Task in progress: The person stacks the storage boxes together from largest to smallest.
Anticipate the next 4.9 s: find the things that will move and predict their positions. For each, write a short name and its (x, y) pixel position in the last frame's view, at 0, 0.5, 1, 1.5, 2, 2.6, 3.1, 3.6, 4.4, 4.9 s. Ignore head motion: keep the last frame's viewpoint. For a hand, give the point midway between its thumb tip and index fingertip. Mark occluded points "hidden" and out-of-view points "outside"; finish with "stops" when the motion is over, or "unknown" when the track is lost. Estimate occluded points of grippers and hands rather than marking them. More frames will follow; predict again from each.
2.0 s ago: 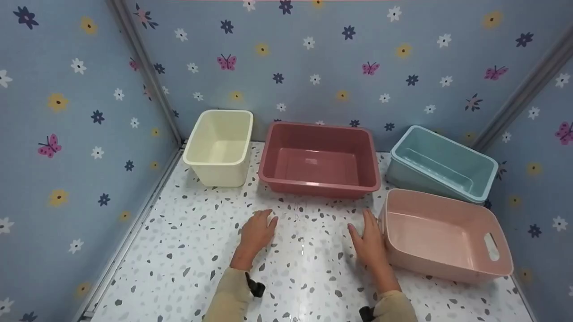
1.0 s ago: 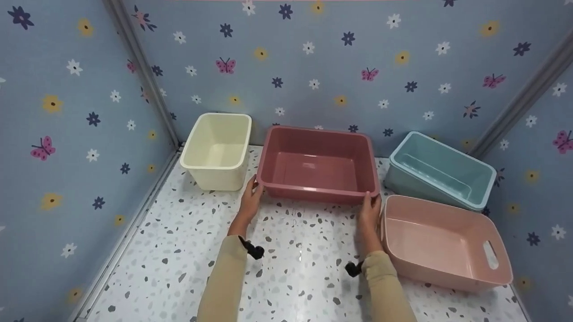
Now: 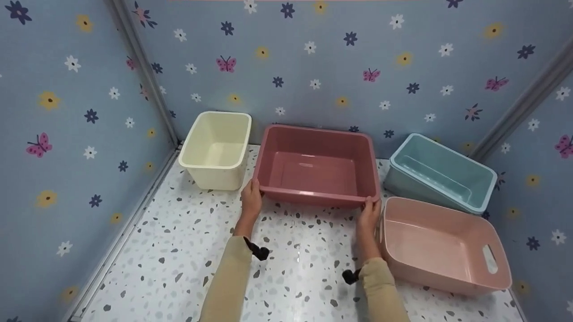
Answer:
large dark red tub: (317, 167) (314, 177) (311, 190) (313, 200) (310, 207) stops
left hand: (251, 174) (245, 191) (239, 208) (239, 219) (238, 228) (238, 223) (233, 218) (232, 218) (259, 215) (304, 230)
right hand: (366, 189) (369, 206) (368, 221) (370, 235) (367, 241) (365, 242) (365, 240) (364, 241) (368, 248) (392, 264)

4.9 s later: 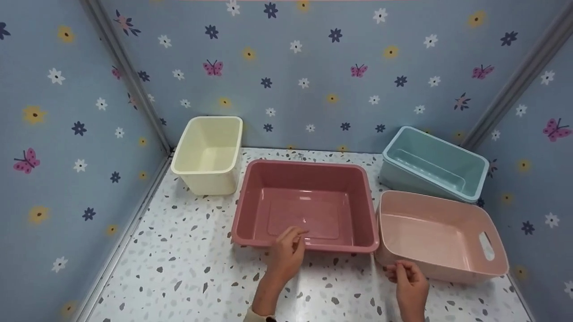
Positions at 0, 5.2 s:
light pink bin with handles: (441, 237) (415, 199)
left hand: (300, 229) (341, 186)
right hand: (390, 257) (476, 211)

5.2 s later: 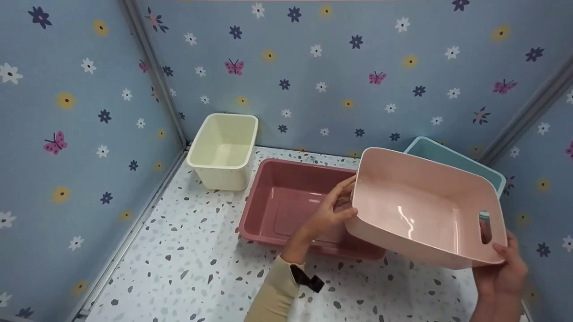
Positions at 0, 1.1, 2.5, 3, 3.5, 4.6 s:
light pink bin with handles: (425, 208) (354, 187) (320, 185) (318, 190) (315, 195) (311, 201)
left hand: (351, 189) (281, 158) (260, 154) (262, 159) (262, 165) (264, 166)
right hand: (488, 226) (411, 195) (371, 181) (364, 186) (356, 189) (350, 195)

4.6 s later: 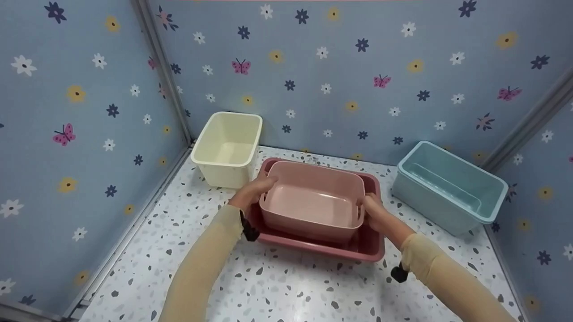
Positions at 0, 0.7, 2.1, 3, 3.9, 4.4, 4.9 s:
left hand: (267, 165) (266, 175) (254, 178) (244, 198) stops
right hand: (351, 196) (349, 196) (353, 195) (372, 231) (424, 189) stops

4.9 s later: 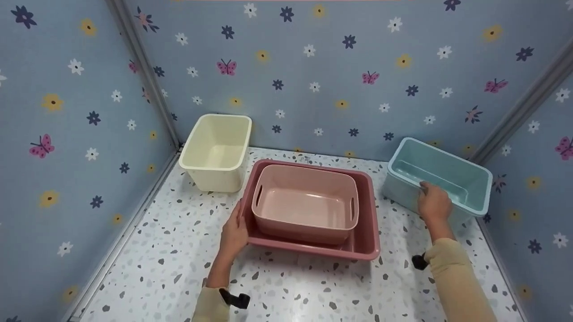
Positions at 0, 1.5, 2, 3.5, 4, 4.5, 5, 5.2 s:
light blue bin: (438, 181) (437, 200) (438, 208) (438, 225) (439, 230) stops
left hand: (235, 204) (235, 203) (235, 203) (235, 204) (235, 203) (233, 205) (249, 204) (265, 203)
right hand: (415, 183) (419, 212) (420, 223) (422, 246) (421, 250) (421, 251) (457, 243) (468, 238)

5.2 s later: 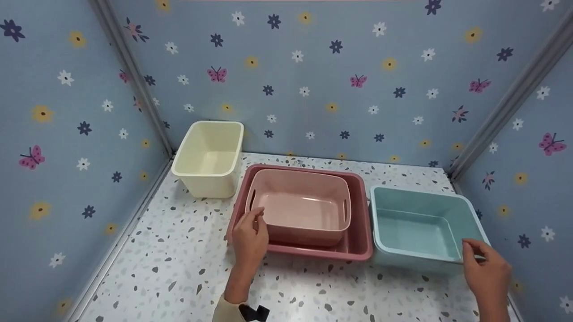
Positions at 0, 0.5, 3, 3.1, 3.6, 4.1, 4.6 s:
light blue bin: (430, 228) (430, 228) (431, 230) (433, 228) (440, 216) (440, 208) (409, 194)
left hand: (257, 207) (304, 209) (374, 218) (375, 216) (375, 202) (367, 190) (336, 176)
right hand: (457, 235) (475, 227) (481, 231) (485, 230) (498, 219) (502, 211) (473, 195)

